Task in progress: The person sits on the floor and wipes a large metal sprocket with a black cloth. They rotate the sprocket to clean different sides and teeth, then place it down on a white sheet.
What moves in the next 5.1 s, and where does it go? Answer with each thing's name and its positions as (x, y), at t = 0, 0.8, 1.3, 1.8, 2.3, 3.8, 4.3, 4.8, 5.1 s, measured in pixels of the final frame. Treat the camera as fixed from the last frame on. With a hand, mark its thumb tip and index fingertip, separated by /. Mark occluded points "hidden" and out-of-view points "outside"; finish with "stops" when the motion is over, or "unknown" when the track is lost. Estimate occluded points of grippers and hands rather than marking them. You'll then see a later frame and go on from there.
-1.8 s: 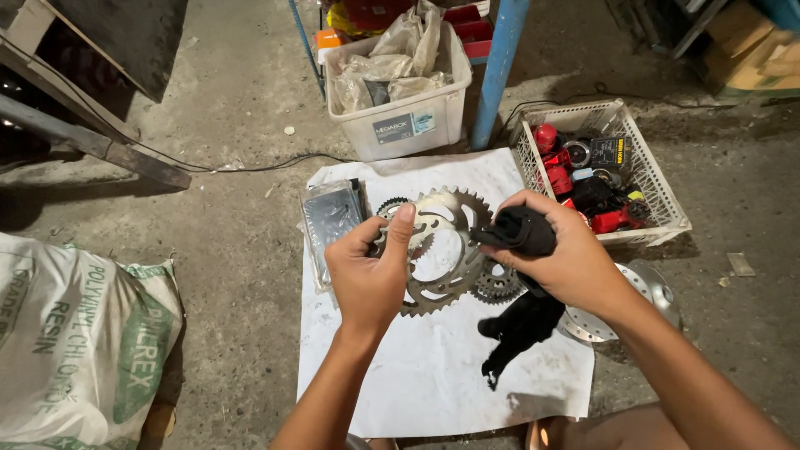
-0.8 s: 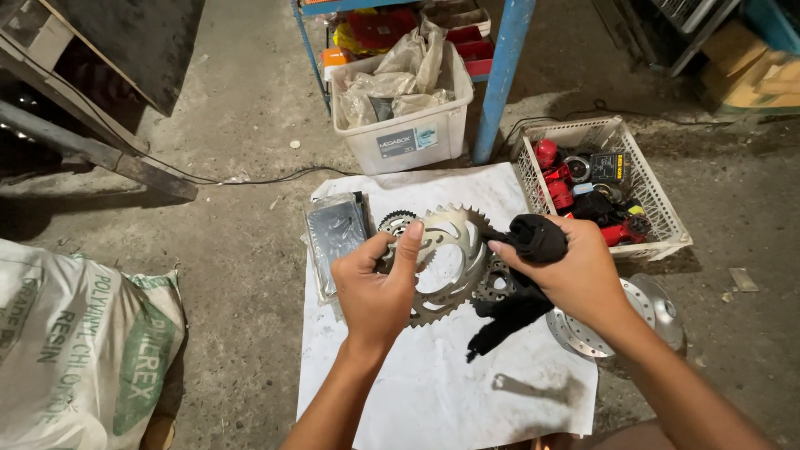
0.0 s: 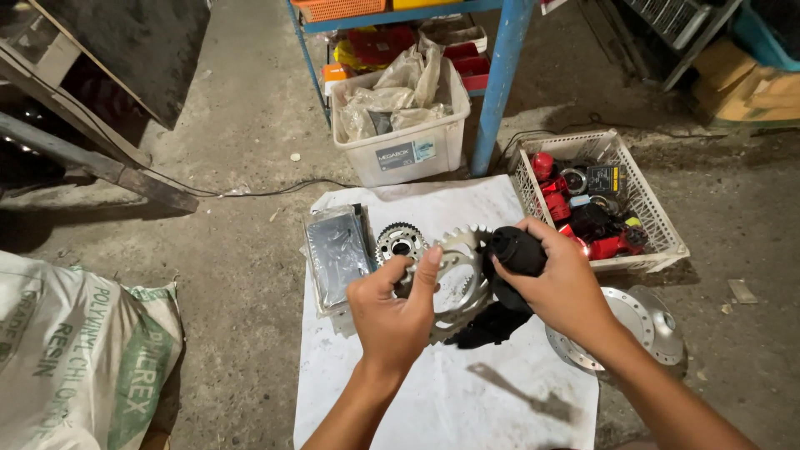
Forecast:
large silver metal sprocket: (444, 283) (466, 277) (449, 307) (453, 311) (434, 294) (442, 302) stops
black cloth: (510, 273) (524, 269) (498, 297) (492, 291) (493, 295) (493, 302) (498, 295) (495, 295) (502, 283)
left hand: (438, 248)/(427, 293) (411, 248)/(442, 287) (461, 278)/(469, 276) (450, 270)/(462, 269) (424, 256)/(431, 261) (429, 256)/(440, 251) (425, 257)/(429, 258) (426, 257)/(430, 237) (452, 278)/(412, 209)
right hand: (491, 266)/(501, 249) (500, 247)/(501, 240) (488, 293)/(473, 267) (484, 294)/(456, 250) (474, 286)/(460, 271) (471, 291)/(461, 276) (473, 282)/(475, 289) (471, 283)/(479, 290) (479, 266)/(490, 275)

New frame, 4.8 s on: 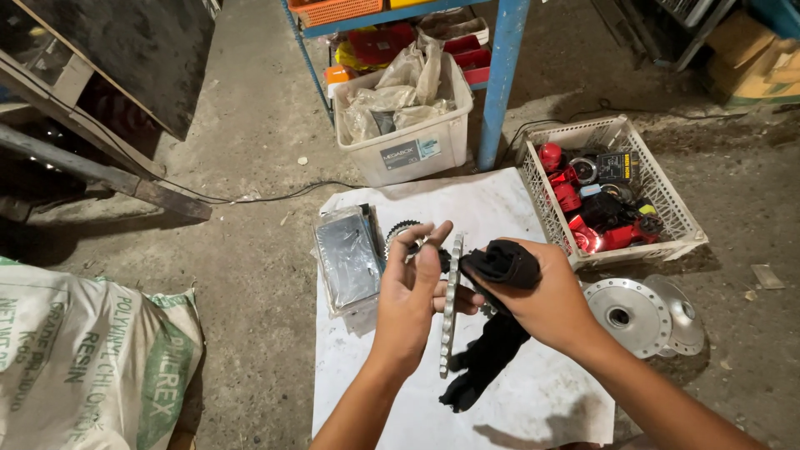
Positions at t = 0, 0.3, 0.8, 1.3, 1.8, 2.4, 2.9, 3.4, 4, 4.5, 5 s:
large silver metal sprocket: (451, 304) (446, 301) (441, 292) (456, 279) (435, 253) (433, 252) (455, 245) (444, 230) (448, 250) (456, 260) (465, 267)
black cloth: (500, 288) (508, 276) (513, 260) (529, 249) (496, 301) (491, 164) (390, 150) (404, 247) (594, 140) (476, 207) (495, 211)
left hand: (428, 252)/(432, 232) (454, 272)/(412, 205) (397, 259)/(420, 200) (371, 231)/(408, 206) (380, 247)/(476, 224) (401, 239)/(443, 210) (413, 238)/(456, 208) (400, 235)/(445, 213) (382, 235)/(445, 205) (393, 245)/(454, 227) (397, 239)/(467, 224)
right hand: (476, 277)/(484, 283) (483, 259)/(495, 268) (499, 228)/(506, 230) (499, 241)/(520, 259) (478, 298)/(484, 289) (442, 2)/(450, 14) (401, 77)/(418, 19) (425, 294)/(406, 239) (578, 171)/(635, 135) (475, 240)/(497, 197) (495, 236)/(494, 180)

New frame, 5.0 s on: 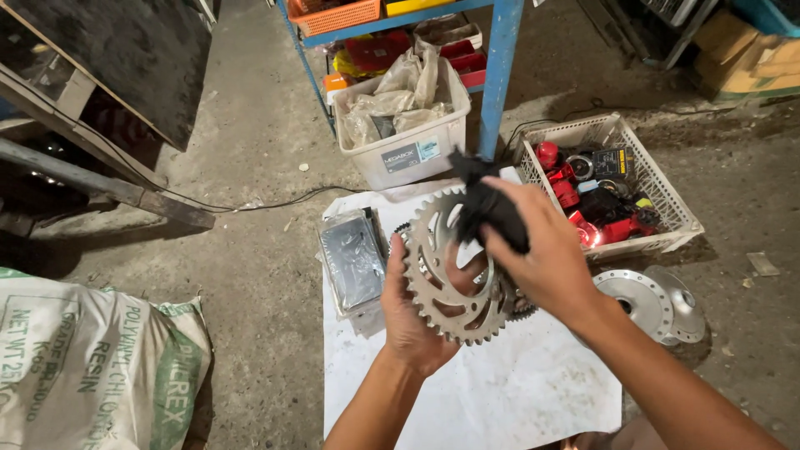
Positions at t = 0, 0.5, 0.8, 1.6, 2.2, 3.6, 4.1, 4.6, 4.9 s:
large silver metal sprocket: (462, 265) (477, 280) (457, 266) (405, 246) (413, 246) (433, 231) (431, 232) (432, 234) (438, 238)
black cloth: (490, 209) (473, 236) (449, 264) (424, 292) (442, 282) (519, 201) (517, 200) (521, 205) (527, 212)
left hand: (394, 240)/(463, 222) (428, 245)/(497, 242) (409, 238)/(479, 233) (328, 227)/(399, 197) (346, 235)/(405, 189) (369, 220)/(394, 223) (361, 217)/(388, 216) (365, 219)/(392, 220) (374, 221)/(402, 222)
right hand: (490, 234)/(488, 178) (474, 255)/(466, 223) (450, 287)/(437, 250) (427, 327)/(413, 297) (445, 320)/(427, 284) (493, 230)/(504, 203) (507, 247)/(509, 214) (512, 244)/(519, 203) (500, 261)/(516, 199)

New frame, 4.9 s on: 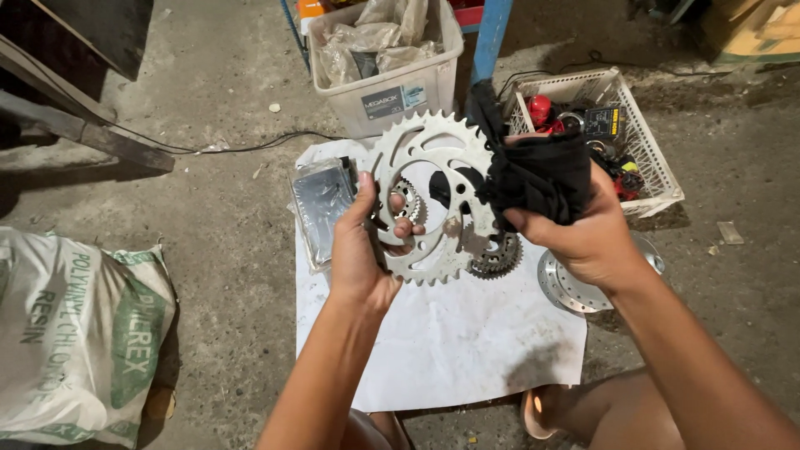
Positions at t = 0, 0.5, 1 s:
right hand: (499, 228)/(523, 157) (494, 220)/(516, 144) (514, 204)/(529, 151)

